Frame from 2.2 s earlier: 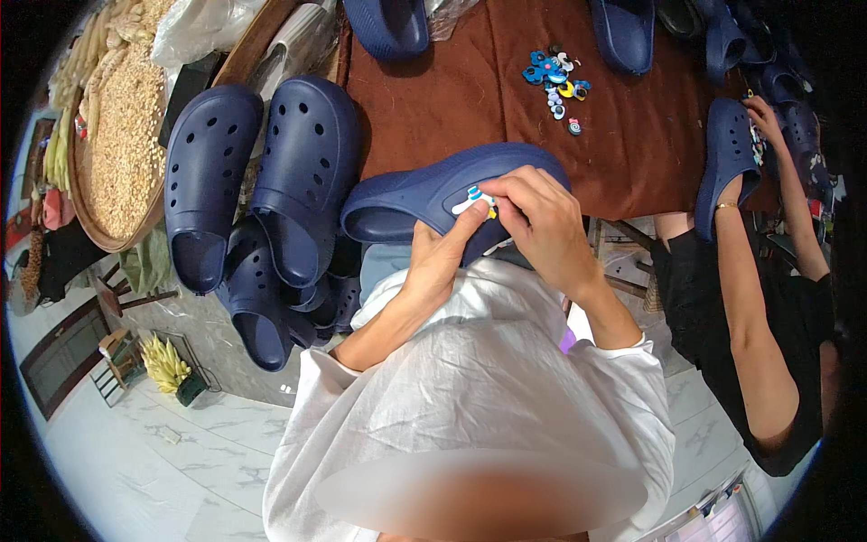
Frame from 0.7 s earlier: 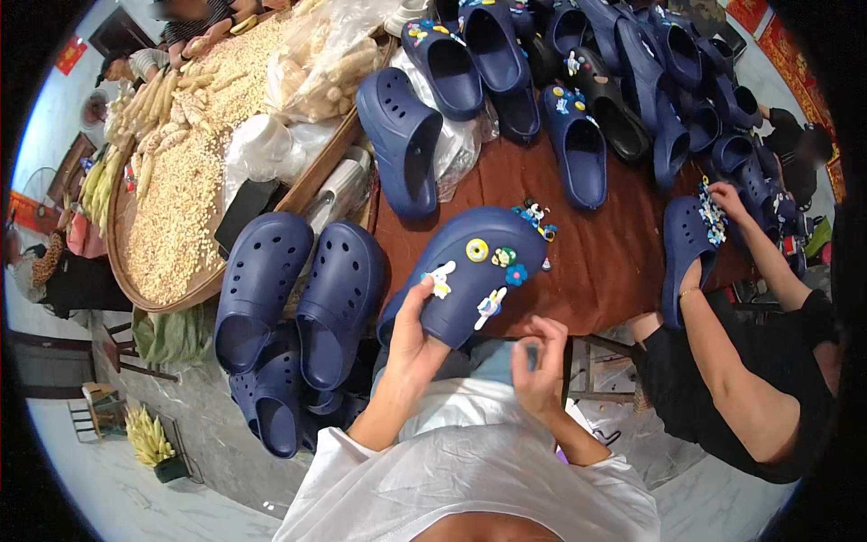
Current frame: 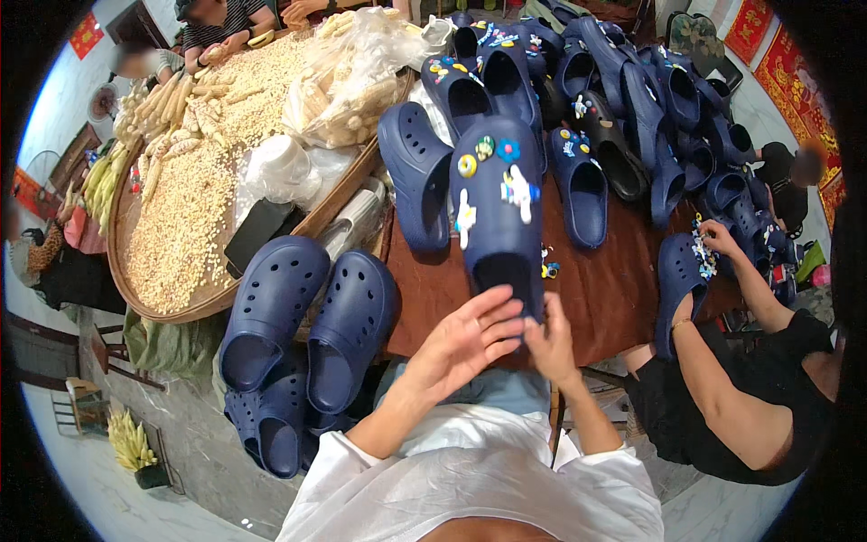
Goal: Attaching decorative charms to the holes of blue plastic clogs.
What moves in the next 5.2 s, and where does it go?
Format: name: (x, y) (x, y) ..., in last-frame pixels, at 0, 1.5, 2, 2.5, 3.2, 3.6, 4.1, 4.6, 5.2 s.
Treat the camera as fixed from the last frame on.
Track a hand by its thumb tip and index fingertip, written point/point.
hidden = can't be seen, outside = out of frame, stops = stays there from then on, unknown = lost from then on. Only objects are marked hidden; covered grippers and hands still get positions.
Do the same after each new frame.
navy clog with rabbit charms: (499, 217) (460, 91) hidden hidden hidden hidden hidden hidden hidden
navy plastic clog: (416, 173) (420, 190) (472, 315) (470, 313) (468, 302) (470, 306) (470, 311) (469, 316) (459, 327)
small pink and teal charm: (547, 298) (547, 298) (547, 298) (547, 298) (530, 299) (494, 302) (478, 323) (462, 340) (478, 343)
left hand: (465, 312)/(496, 293) (424, 253)/(390, 225) (445, 391)/(431, 350) (438, 373)/(425, 336) (490, 313)/(489, 306) (478, 311)/(485, 308) (484, 327)/(479, 319) (469, 341)/(463, 337) (453, 339)/(459, 328)
right hand: (522, 321)/(530, 298) (488, 169)/(486, 160) (481, 345)/(508, 305) (508, 331)/(514, 314) (531, 305)/(534, 297) (499, 311)/(498, 299) (490, 335)/(488, 320) (486, 355)/(490, 343) (527, 301)/(527, 295)

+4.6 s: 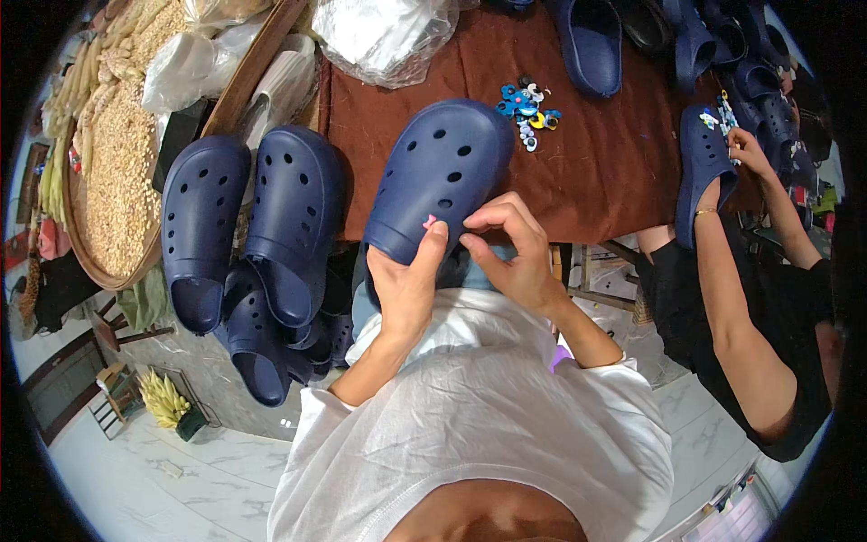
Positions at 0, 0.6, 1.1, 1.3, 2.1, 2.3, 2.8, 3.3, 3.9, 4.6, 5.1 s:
navy plastic clog: (431, 194) (425, 206) (423, 208) (425, 208) (421, 209) (423, 209) (420, 206) (417, 207) (413, 208) (414, 211) (421, 207)
small pink and teal charm: (431, 222) (457, 219) (458, 220) (460, 220) (462, 221) (466, 225) (463, 213) (460, 213) (461, 214) (471, 231) (461, 217)
red and white heart charm: hidden hidden hidden (537, 89) (470, 203) (474, 208) (463, 198) (467, 201) (467, 197) (478, 209) (472, 198)
left hand: (441, 223)/(433, 216) (421, 219)/(430, 200) (419, 206)/(429, 183) (420, 206)/(431, 183) (418, 199)/(434, 186) (424, 201)/(440, 190) (438, 206)/(448, 199) (436, 198)/(448, 195) (442, 198)/(451, 196) (463, 219)/(463, 200) (448, 207)/(453, 198)
right hand: (468, 238)/(471, 222) (520, 159)/(519, 152) (527, 94)/(534, 85) (537, 92)/(538, 86) (481, 200)/(470, 192) (484, 203)/(475, 195) (474, 204)/(465, 186) (483, 206)/(477, 195) (480, 200)/(475, 193) (483, 210)/(493, 189) (504, 216)/(512, 200)

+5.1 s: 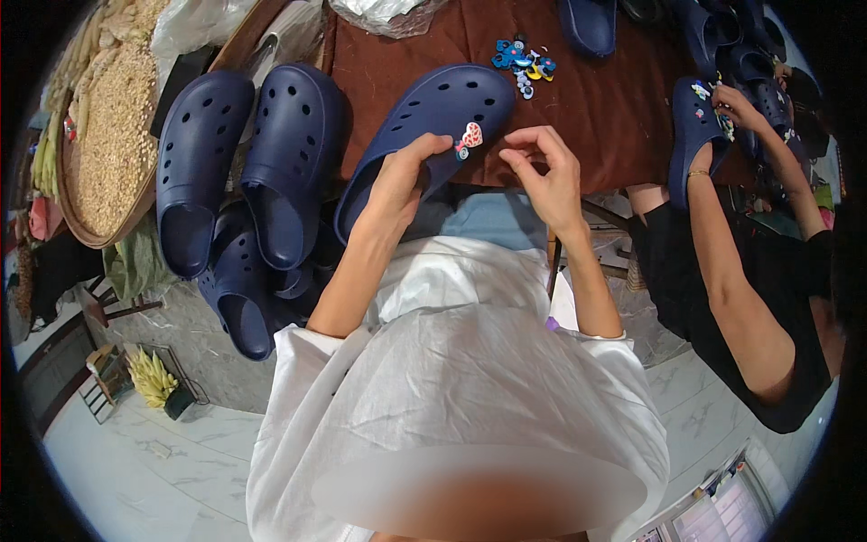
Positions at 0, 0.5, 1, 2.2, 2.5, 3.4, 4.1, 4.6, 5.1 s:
small pink and teal charm: (461, 150) (462, 147) (463, 152) (465, 155) (468, 158) (470, 165) (470, 163) (475, 172) (471, 162)
red and white heart charm: (471, 134) (471, 133) (470, 135) (475, 139) (478, 141) (479, 146) (480, 147) (485, 156) (482, 148)
light blue heart charm: (527, 92) (527, 92) (527, 92) (480, 119) (484, 120) (483, 127) (485, 126) (492, 136) (488, 128)
pale blue bear charm: (523, 81) (523, 81) (523, 81) (523, 81) (523, 81) (519, 74) (496, 110) (500, 125) (492, 117)
left hand: (447, 140)/(453, 135) (467, 158)/(454, 128) (456, 152)/(446, 131) (454, 165)/(456, 140) (457, 171)/(458, 146) (447, 162)/(454, 154) (446, 160)/(454, 155) (455, 175)/(465, 160) (454, 159)/(463, 146)
right hand: (502, 153)/(510, 140) (479, 140)/(472, 120) (527, 111)/(530, 101) (488, 118)/(488, 107) (488, 119)/(498, 111) (523, 82)/(530, 75) (507, 115)/(507, 98) (503, 121)/(501, 88) (500, 117)/(503, 84)

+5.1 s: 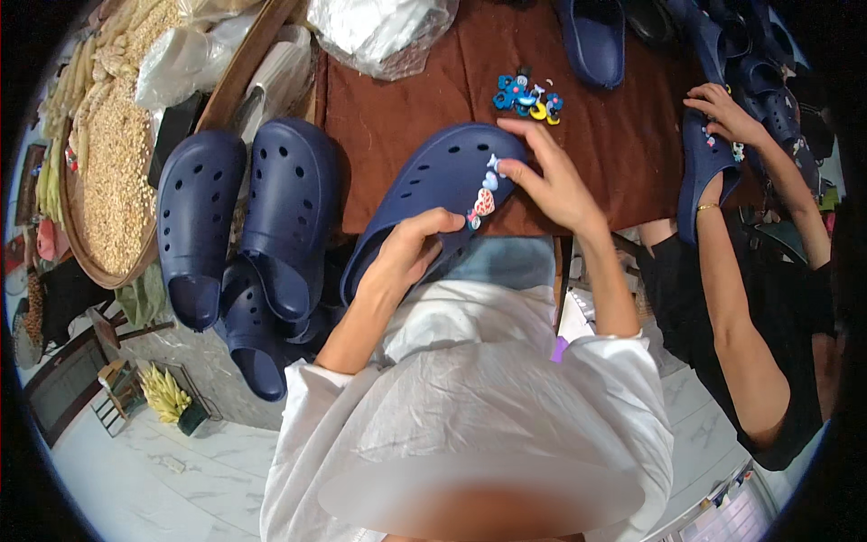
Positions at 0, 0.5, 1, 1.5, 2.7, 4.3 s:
navy plastic clog: (432, 201) (432, 209) (429, 208) (426, 209) (426, 227) (429, 221)
small pink and teal charm: (473, 220) (466, 232) (468, 226) (468, 229) (475, 258) (465, 260)
red and white heart charm: (484, 203) (480, 217) (482, 211) (482, 214) (487, 242) (479, 247)
light blue heart charm: (490, 182) (491, 198) (493, 192) (493, 195) (498, 222) (491, 229)
pale blue bear charm: (494, 164) (505, 183) (506, 179) (504, 184) (509, 208) (506, 217)
blue flower charm: (503, 100) (503, 100) (504, 99) (495, 159) (501, 187) (498, 195)
left hand: (455, 219)/(465, 200) (423, 199)/(441, 172) (422, 192)/(441, 167) (426, 197)/(447, 170) (443, 235)/(452, 201) (428, 257)/(447, 204)
right hand: (502, 167)/(505, 128) (539, 137)/(536, 127) (507, 111)/(505, 93) (504, 172)/(500, 148) (501, 185)/(494, 146) (500, 197)/(492, 151)

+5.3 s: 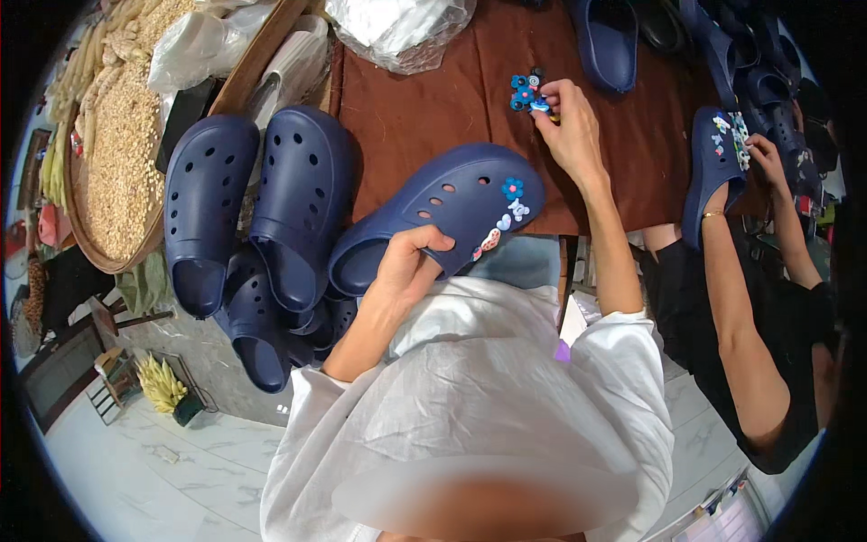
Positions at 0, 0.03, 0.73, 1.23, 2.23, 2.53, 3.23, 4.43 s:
navy plastic clog: (438, 215) (438, 215) (435, 221) (433, 223) (452, 227) (451, 226) (440, 223) (445, 232)
small pink and teal charm: (477, 252) (477, 253) (489, 258) (488, 263) (487, 273) (485, 271) hidden hidden
red and white heart charm: (490, 240) (491, 240) (501, 243) (499, 248) (502, 262) (500, 261) (499, 258) hidden
light blue heart charm: (504, 222) (504, 222) (515, 227) (513, 232) (518, 249) (515, 246) (515, 246) hidden
pale blue bear charm: (519, 210) (519, 210) (528, 214) (526, 220) (533, 238) (532, 237) (531, 237) hidden
blue flower charm: (512, 188) (513, 188) hidden hidden (531, 222) (531, 218) (532, 219) hidden
blue shark charm: (539, 106) (537, 107) (499, 186) (501, 196) (507, 209) (508, 207) (510, 207) hidden
yellow ring charm: (553, 113) (553, 113) (553, 113) (553, 113) (553, 113) (553, 113) (513, 180) (494, 228)
left hand: (446, 241)/(458, 206) (447, 241)/(459, 206) (462, 248)/(475, 203) (467, 261)/(471, 218) (462, 228)/(469, 213) (455, 223)/(461, 211) (454, 222)/(466, 208) (491, 238)/(483, 217)
right hand: (538, 109)/(544, 99) (539, 110)/(544, 99) (506, 186)/(505, 173) (508, 191)/(506, 151) (512, 203)/(505, 169) (542, 142)/(540, 130) (525, 178)/(521, 167) (506, 226)/(508, 185)

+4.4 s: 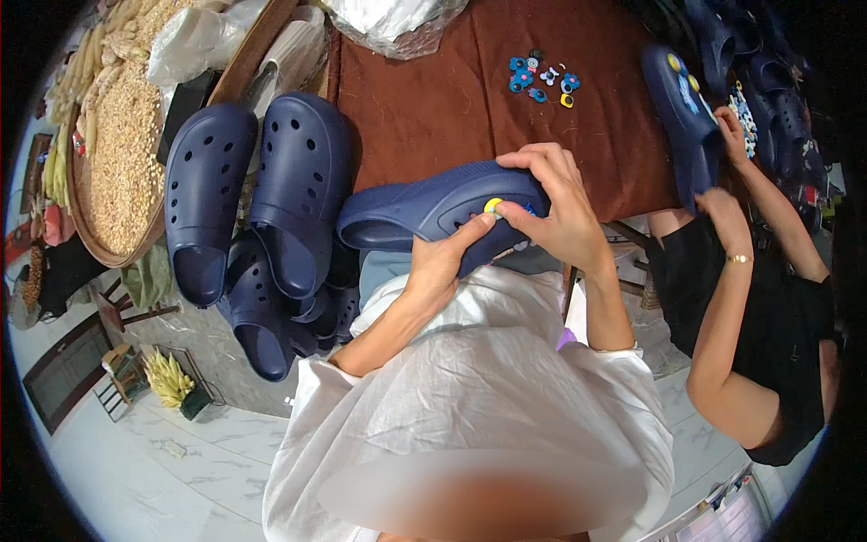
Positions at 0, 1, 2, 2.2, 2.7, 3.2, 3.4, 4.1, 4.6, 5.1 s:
navy plastic clog: (444, 213) (452, 219) (463, 192) (463, 192) (462, 193) (457, 197) stops
yellow ring charm: (493, 207) (498, 214) (512, 171) stops
pale blue bear charm: (549, 76) (549, 76) (549, 76) (549, 76) (543, 84) (494, 184) stops
small blue and pink charm: (536, 95) (536, 95) (536, 95) (536, 95) (536, 95) (536, 95) (536, 95) (536, 95) (536, 93) (520, 145)
left hand: (491, 218)/(483, 198) (485, 224)/(480, 202) (476, 207)/(489, 173) (479, 203)/(486, 174) (478, 206)/(485, 179) (484, 199)/(489, 177) (491, 195)/(489, 172) (498, 186)/(489, 169) (488, 183)/(490, 175) (461, 194)/(475, 189)
right hand: (506, 206)/(507, 164) (499, 218)/(497, 171) (518, 154)/(515, 126) (555, 92)/(551, 78) (549, 89)/(546, 83) (503, 185)/(505, 172) (504, 184)/(505, 172) (513, 190)/(507, 170) (538, 100)/(544, 85) (526, 148)/(522, 141)

